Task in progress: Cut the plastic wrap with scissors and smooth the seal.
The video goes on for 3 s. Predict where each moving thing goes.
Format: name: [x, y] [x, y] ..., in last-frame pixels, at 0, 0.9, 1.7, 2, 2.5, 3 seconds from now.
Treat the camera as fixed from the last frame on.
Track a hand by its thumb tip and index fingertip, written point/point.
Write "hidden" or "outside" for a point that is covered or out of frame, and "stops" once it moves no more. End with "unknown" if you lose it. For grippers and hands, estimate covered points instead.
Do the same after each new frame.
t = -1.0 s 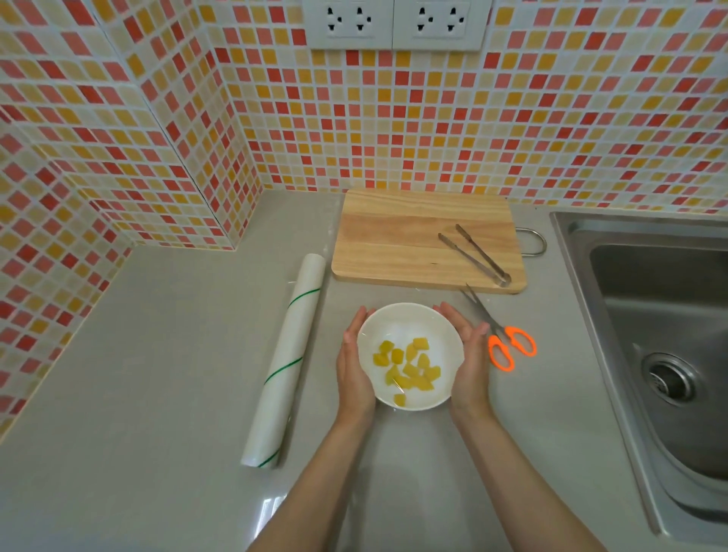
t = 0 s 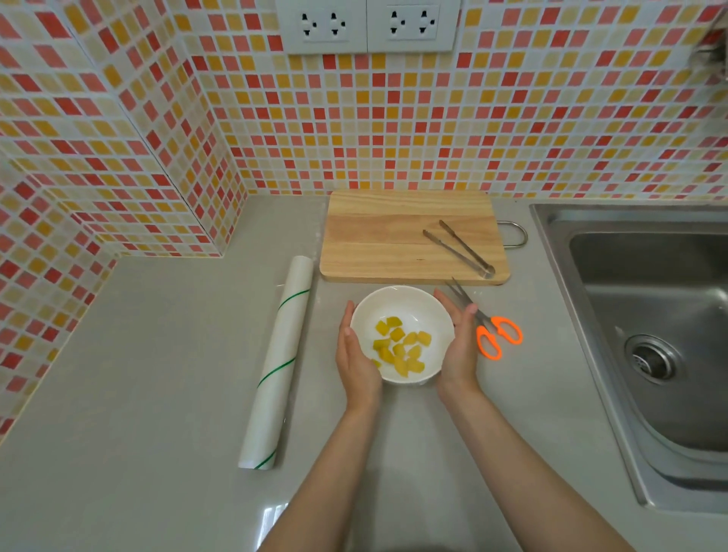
white bowl of yellow fruit pieces covered in plastic wrap: [402, 335] [405, 323] stops
left hand: [349, 326]/[352, 302] [342, 295]/[374, 280] [351, 299]/[350, 278] [354, 295]/[364, 277] [350, 288]/[378, 276] [359, 286]/[373, 277]
right hand: [467, 303]/[430, 291] [458, 285]/[432, 271] [460, 265]/[434, 260] [454, 276]/[423, 271] [454, 288]/[430, 275] [447, 289]/[428, 277]

